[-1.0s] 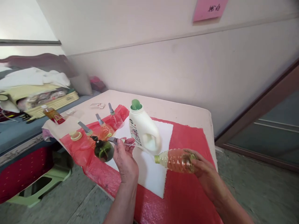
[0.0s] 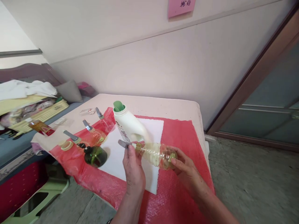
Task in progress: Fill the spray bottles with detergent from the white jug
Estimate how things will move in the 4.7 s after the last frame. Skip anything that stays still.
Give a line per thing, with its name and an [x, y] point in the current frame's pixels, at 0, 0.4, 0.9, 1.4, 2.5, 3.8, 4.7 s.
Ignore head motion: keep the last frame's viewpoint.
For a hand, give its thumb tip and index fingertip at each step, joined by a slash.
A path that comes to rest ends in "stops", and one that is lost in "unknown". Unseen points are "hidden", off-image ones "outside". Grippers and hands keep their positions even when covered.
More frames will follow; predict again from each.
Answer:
ribbed yellow clear bottle: [156, 154] [157, 156] [155, 156] [155, 159] [154, 160] [127, 158] [125, 167]
grey trigger spray head with tube: [126, 145] [126, 144] [127, 142] [128, 143] [125, 143] [114, 145] [114, 152]
left hand: [129, 145]/[134, 142] [132, 144]/[137, 141] [131, 143]/[137, 140] [132, 144]/[137, 142] [129, 143]/[135, 142] [124, 151]/[122, 144] [127, 198]/[118, 182]
right hand: [171, 157]/[167, 148] [167, 163]/[168, 149] [169, 159]/[164, 150] [174, 153]/[161, 155] [172, 152]/[159, 156] [166, 156]/[163, 156] outside

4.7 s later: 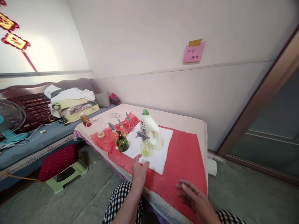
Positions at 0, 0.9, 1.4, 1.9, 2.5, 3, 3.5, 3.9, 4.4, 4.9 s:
left hand: [147, 161]/[141, 154] outside outside outside outside [165, 216]/[163, 217] outside [163, 218]/outside outside [169, 200]/[171, 198]
right hand: [181, 182]/[179, 180] outside outside outside outside outside outside outside outside [185, 203]/[182, 193]

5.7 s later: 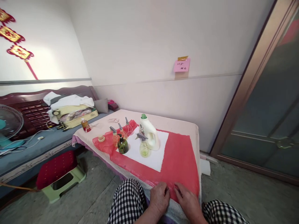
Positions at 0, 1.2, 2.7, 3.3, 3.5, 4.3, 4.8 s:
ribbed yellow clear bottle: [145, 149] [145, 149] [145, 149] [147, 149] [160, 164] outside outside
grey trigger spray head with tube: [142, 137] [142, 137] [142, 137] [143, 137] [146, 148] outside outside
left hand: [167, 190]/[169, 193] [168, 210]/[170, 202] [165, 198]/[169, 194] [150, 146]/[145, 142] [160, 160]/[154, 156] outside outside
right hand: [176, 188]/[173, 185] [177, 211]/[172, 198] [176, 205]/[171, 198] [175, 204]/[172, 199] [176, 198]/[173, 198] outside/[185, 222] outside

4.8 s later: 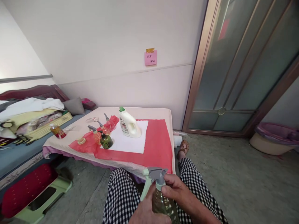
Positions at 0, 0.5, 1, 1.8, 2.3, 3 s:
ribbed yellow clear bottle: [164, 205] [162, 204] [155, 191] [155, 186] [145, 154] [129, 143]
grey trigger spray head with tube: [156, 175] [160, 174] [145, 153] [105, 152] [105, 154] [103, 148]
left hand: [172, 219]/[168, 182] [169, 216]/[169, 183] [158, 187]/[153, 169] [107, 156]/[114, 153] [109, 155]/[115, 154] [108, 147]/[110, 147]
right hand: [162, 190]/[153, 183] [160, 181]/[154, 174] [164, 177]/[155, 167] [162, 199]/[155, 177] [143, 161]/[144, 148] [127, 148]/[132, 137]

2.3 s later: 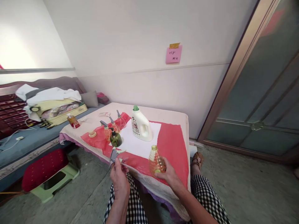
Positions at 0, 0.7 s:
ribbed yellow clear bottle: [156, 162] [138, 144]
grey trigger spray head with tube: [114, 156] [113, 148]
left hand: [118, 158]/[124, 158] [117, 148]/[120, 148]
right hand: [156, 173]/[157, 157] [137, 150]/[143, 139]

